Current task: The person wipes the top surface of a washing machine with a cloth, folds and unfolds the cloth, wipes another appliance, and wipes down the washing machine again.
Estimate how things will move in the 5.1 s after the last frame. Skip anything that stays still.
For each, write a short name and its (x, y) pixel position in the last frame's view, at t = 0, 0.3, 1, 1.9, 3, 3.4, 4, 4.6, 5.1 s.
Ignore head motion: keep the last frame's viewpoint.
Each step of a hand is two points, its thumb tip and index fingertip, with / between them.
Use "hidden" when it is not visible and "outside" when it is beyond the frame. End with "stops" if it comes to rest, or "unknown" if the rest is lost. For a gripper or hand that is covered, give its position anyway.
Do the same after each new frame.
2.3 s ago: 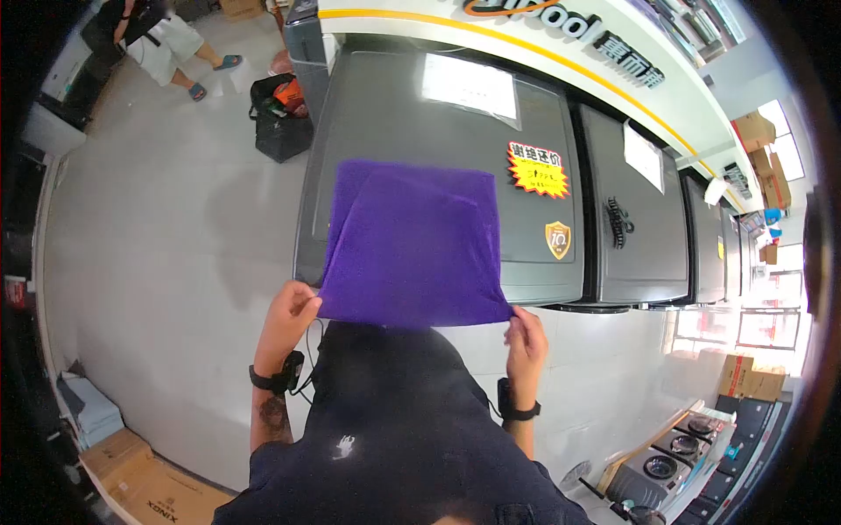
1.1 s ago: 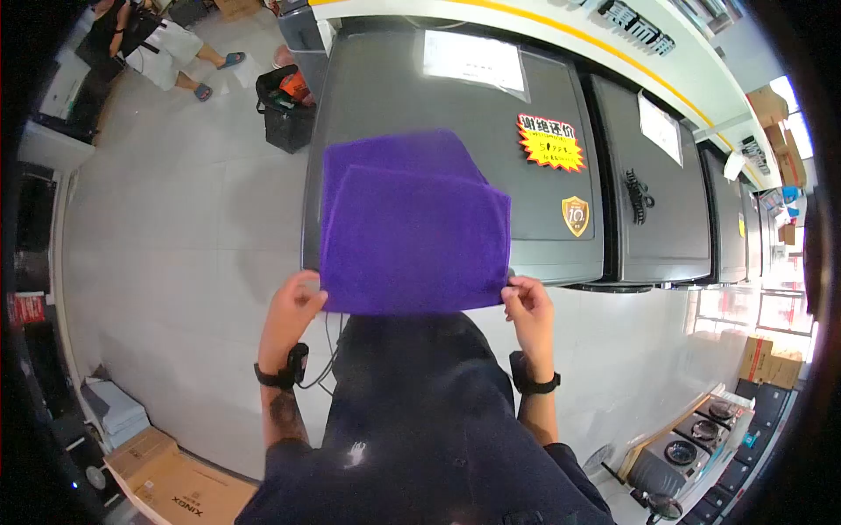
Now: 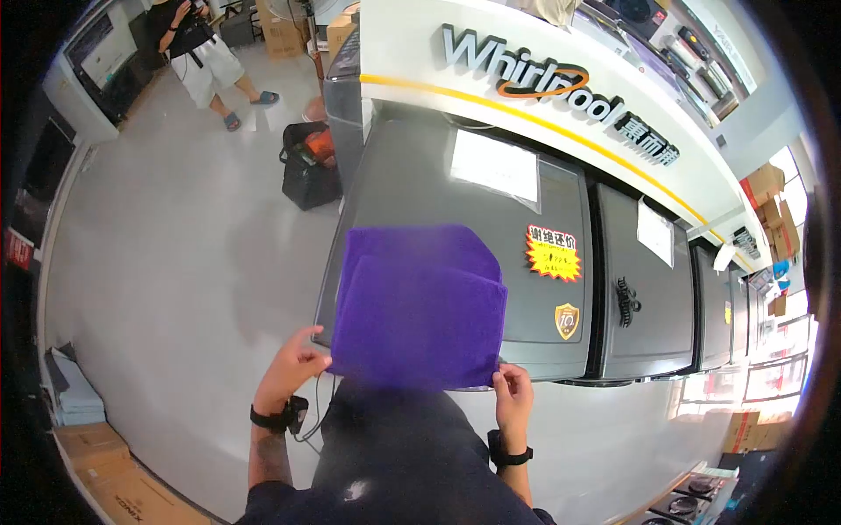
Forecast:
purple cloth: (419, 308) (428, 274) (415, 294) (460, 220) (475, 218) (428, 283) (420, 318) (420, 308) (420, 309)
left hand: (328, 359)/(321, 332) (320, 239)/(315, 205) (334, 349)/(319, 320) (324, 175)/(314, 118) (301, 149)/(311, 114) (304, 312)/(301, 279) (334, 315)/(338, 295) (378, 248)/(377, 237) (378, 237)/(382, 227)
right hand: (494, 376)/(501, 368) (564, 280)/(573, 264) (489, 376)/(493, 366) (608, 234)/(615, 227) (637, 219)/(640, 199) (536, 342)/(544, 329) (509, 332)/(510, 315) (484, 265)/(486, 252) (503, 256)/(513, 233)

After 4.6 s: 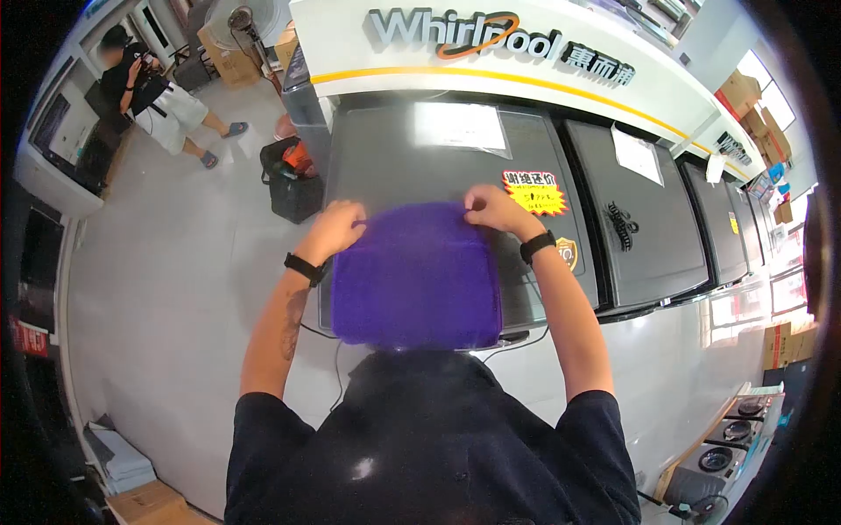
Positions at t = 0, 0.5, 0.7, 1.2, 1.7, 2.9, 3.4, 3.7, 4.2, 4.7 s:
left hand: (362, 227)/(359, 218) (358, 215)/(359, 204) (355, 247)/(358, 232) (356, 260)/(358, 242) (356, 259)/(357, 242) (356, 265)/(356, 259) (352, 259)/(350, 251) (349, 261)/(348, 250) (328, 319)/(332, 305) (333, 230)/(334, 226)
right hand: (467, 219)/(467, 207) (483, 206)/(487, 182) (476, 233)/(474, 215) (480, 249)/(482, 240) (474, 236)/(476, 232) (463, 237)/(466, 231) (468, 235)/(471, 228) (476, 235)/(478, 229) (522, 320)/(528, 306) (489, 216)/(487, 210)

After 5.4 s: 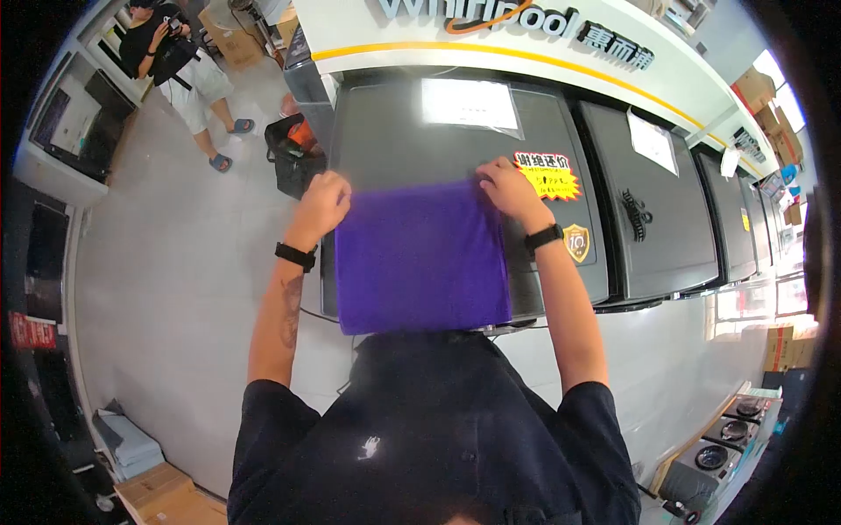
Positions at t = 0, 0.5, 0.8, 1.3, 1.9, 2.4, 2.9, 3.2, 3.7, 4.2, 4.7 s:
purple cloth: (422, 259) (420, 260) (420, 260) (422, 258) (422, 258) (419, 260) (420, 258) (421, 258) (420, 257) (420, 249) (440, 119)
left hand: (347, 198)/(346, 190) (347, 210)/(345, 200) (342, 204)/(340, 194) (339, 204)/(338, 199) (338, 203)/(336, 199) (337, 201)/(334, 198) (337, 202)/(335, 199) (337, 202)/(335, 199) (335, 196)/(332, 194) (321, 187)/(324, 179) (275, 167)/(268, 156)
right hand: (484, 189)/(479, 175) (480, 193)/(477, 180) (484, 189)/(482, 176) (483, 189)/(486, 184) (483, 181)/(487, 177) (482, 192)/(487, 182) (483, 191)/(486, 182) (480, 184)/(481, 184) (486, 182)/(488, 182) (508, 166)/(508, 160) (580, 160)/(574, 149)

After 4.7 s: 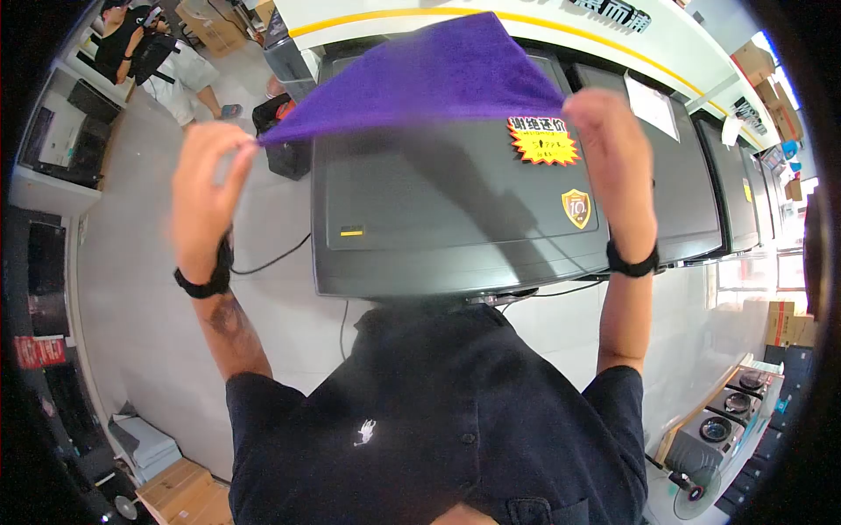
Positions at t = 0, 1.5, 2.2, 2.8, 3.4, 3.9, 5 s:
purple cloth: (420, 81) (423, 198) (416, 159) (416, 222) (422, 225) (423, 246) (418, 157)
left hand: (249, 150)/(241, 139) (340, 166)/(336, 163) (315, 155)/(316, 145) (327, 268)/(329, 259) (421, 258)/(414, 224) (400, 268)/(384, 233) (403, 182)/(378, 140)
right hand: (579, 120)/(571, 109) (510, 164)/(506, 162) (518, 150)/(515, 138) (506, 257)/(511, 250) (445, 236)/(453, 203) (456, 270)/(476, 222) (438, 164)/(468, 139)

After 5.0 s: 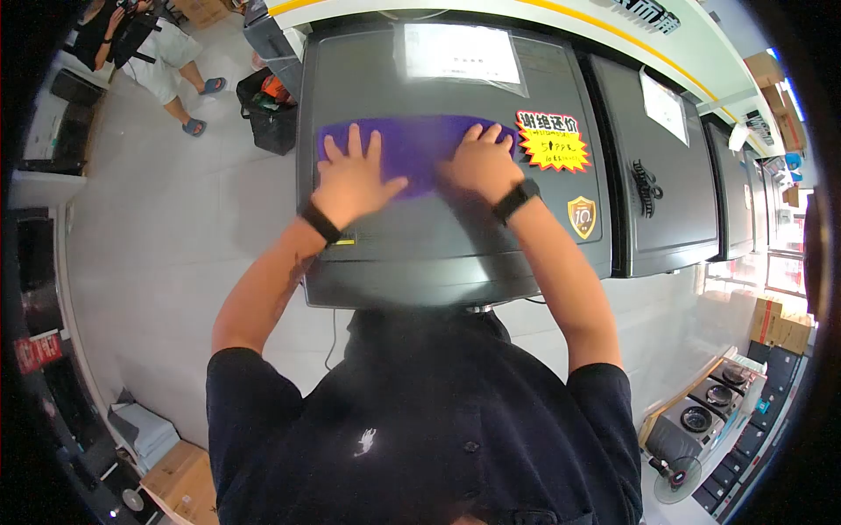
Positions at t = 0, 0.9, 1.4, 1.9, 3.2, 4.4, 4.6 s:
purple cloth: (415, 155) (419, 148) (461, 226) (465, 225) (390, 90) (401, 213) (394, 164)
left hand: (398, 184)/(371, 134) (412, 182)/(369, 137) (448, 258)/(400, 215) (444, 249)/(399, 195) (372, 92)/(381, 48) (397, 232)/(382, 163) (382, 178)/(370, 116)
right hand: (438, 163)/(471, 136) (434, 161)/(470, 127) (477, 254)/(503, 206) (486, 254)/(512, 206) (400, 154)/(401, 138) (426, 271)/(427, 265) (410, 240)/(413, 228)

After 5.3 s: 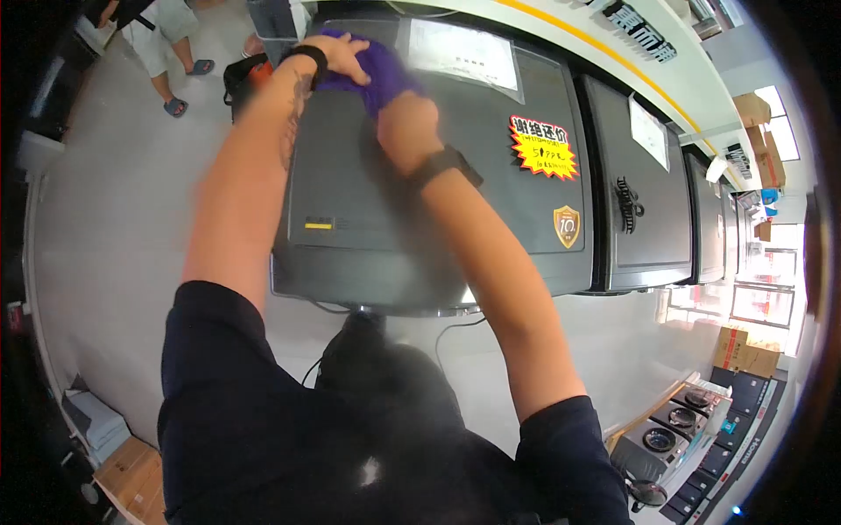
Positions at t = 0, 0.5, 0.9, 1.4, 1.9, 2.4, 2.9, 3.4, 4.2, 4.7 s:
purple cloth: (377, 74) (433, 227) (547, 254) (518, 261) (543, 249) (463, 246) (525, 253) (560, 263) (448, 293) (476, 291)
left hand: (363, 85)/(364, 42) (402, 256)/(386, 193) (540, 270)/(515, 234) (498, 269)/(473, 242) (549, 269)/(540, 233) (458, 277)/(451, 240) (527, 278)/(513, 241) (568, 288)/(560, 259) (437, 324)/(424, 288) (466, 305)/(457, 271)
right hand: (391, 127)/(391, 121) (480, 256)/(492, 235) (573, 266)/(583, 245) (551, 272)/(557, 252) (568, 249)/(575, 215) (467, 261)/(471, 215) (535, 270)/(541, 233) (569, 276)/(576, 243) (451, 314)/(460, 269) (511, 308)/(514, 279)

